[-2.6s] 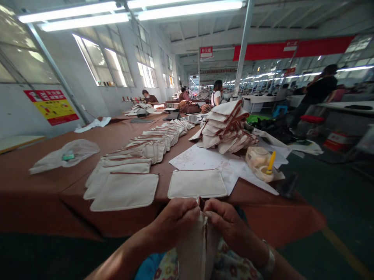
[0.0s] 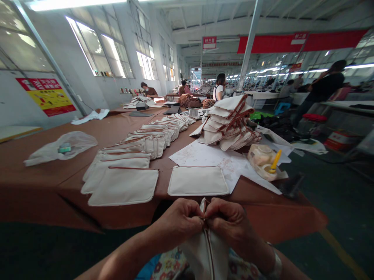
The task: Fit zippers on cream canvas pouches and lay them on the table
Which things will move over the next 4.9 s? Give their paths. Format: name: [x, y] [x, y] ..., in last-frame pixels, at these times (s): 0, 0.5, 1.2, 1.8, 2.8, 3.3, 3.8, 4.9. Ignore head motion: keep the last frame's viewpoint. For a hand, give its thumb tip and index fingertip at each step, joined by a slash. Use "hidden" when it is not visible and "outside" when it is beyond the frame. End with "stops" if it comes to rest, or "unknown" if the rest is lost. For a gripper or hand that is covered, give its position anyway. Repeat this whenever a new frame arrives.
cream canvas pouch with brown zipper: [206, 249] [205, 253] [210, 255] [210, 253] [193, 245] [191, 249] [197, 239] [206, 237]
left hand: [202, 227]/[203, 227] [209, 221]/[198, 229] [207, 227]/[202, 234] [206, 209]/[199, 232] [185, 222]/[176, 220] [202, 230]/[198, 223] [204, 225]/[200, 209] [198, 212]/[200, 208]
right hand: [211, 221]/[208, 223] [213, 229]/[209, 233] [213, 229]/[219, 239] [215, 225]/[215, 236] [218, 209]/[226, 212] [201, 231]/[211, 220] [207, 207]/[206, 203] [208, 212]/[207, 213]

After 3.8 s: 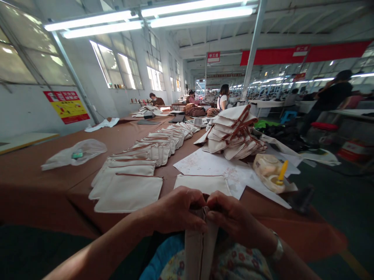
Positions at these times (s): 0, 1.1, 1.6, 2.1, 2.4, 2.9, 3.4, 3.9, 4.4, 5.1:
cream canvas pouch with brown zipper: [200, 249] [210, 248] [208, 252] [209, 252] [209, 256] [209, 256] [211, 257] [205, 262] [207, 262] [206, 268]
left hand: [207, 234]/[204, 218] [202, 221]/[204, 217] [197, 226]/[199, 231] [199, 215]/[201, 220] [200, 228]/[200, 232] [196, 230]/[201, 226] [196, 235]/[203, 224] [191, 224]/[196, 230] [197, 230]/[202, 231] [199, 237]/[198, 241]
right hand: [211, 216]/[210, 212] [212, 222]/[211, 223] [211, 226]/[207, 225] [212, 225]/[208, 226] [211, 228]/[207, 227] [211, 227]/[207, 226] [211, 228]/[207, 224] [205, 238]/[202, 241] [207, 230]/[207, 238] [204, 235]/[203, 241]

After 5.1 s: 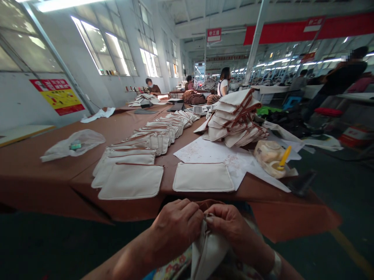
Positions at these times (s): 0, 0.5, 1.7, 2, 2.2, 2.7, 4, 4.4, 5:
cream canvas pouch with brown zipper: [207, 250] [208, 255] [206, 260] [214, 253] [217, 251] [216, 251] [210, 255] [207, 256] [216, 250]
left hand: [200, 222]/[200, 226] [199, 214]/[200, 221] [204, 225]/[202, 227] [208, 220]/[206, 224] [211, 216]/[210, 215] [209, 217]/[207, 218] [204, 231]/[209, 232] [213, 224]/[207, 228] [215, 222]/[206, 227]
right hand: [205, 220]/[204, 226] [208, 229]/[212, 236] unknown

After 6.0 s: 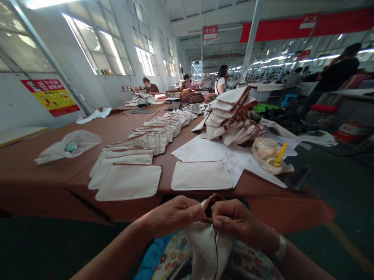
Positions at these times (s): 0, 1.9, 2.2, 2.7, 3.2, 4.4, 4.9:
cream canvas pouch with brown zipper: [208, 247] [237, 92] stops
cream canvas pouch with brown zipper: [201, 175] [201, 175] [194, 174] [196, 176] [205, 176] [198, 238] [203, 242]
left hand: [207, 217]/[203, 230] [189, 169]/[190, 163] [203, 168]/[202, 163] [205, 162]/[205, 163] [190, 178]/[189, 174] [196, 220]/[198, 213] [204, 219]/[200, 219]
right hand: [217, 222]/[220, 232] [218, 130]/[219, 131] [220, 169]/[219, 167] unknown

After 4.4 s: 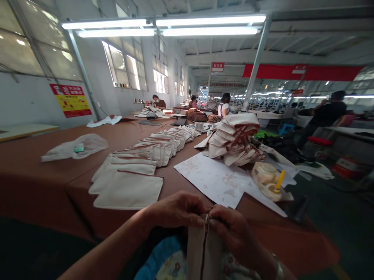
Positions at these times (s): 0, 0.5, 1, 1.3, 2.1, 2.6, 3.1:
cream canvas pouch with brown zipper: [205, 250] [209, 254] [213, 257] [215, 257] [218, 260] [220, 262] [221, 256]
left hand: [207, 226]/[207, 223] [215, 226]/[208, 229] [209, 225]/[211, 230] [209, 222]/[209, 228] [222, 222]/[215, 233] [223, 231]/[213, 236] [226, 229]/[214, 234]
right hand: [209, 223]/[209, 229] [215, 218]/[220, 233] [215, 223]/[218, 224] [214, 221]/[218, 226] [230, 233]/[225, 238] [232, 218]/[229, 236] [227, 224]/[229, 239]

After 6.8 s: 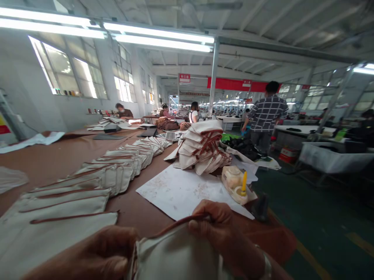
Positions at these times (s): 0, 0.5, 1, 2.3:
cream canvas pouch with brown zipper: [175, 255] outside outside outside
right hand: [188, 231]/[194, 232] [175, 264]/[170, 245] [166, 262]/[170, 278] outside

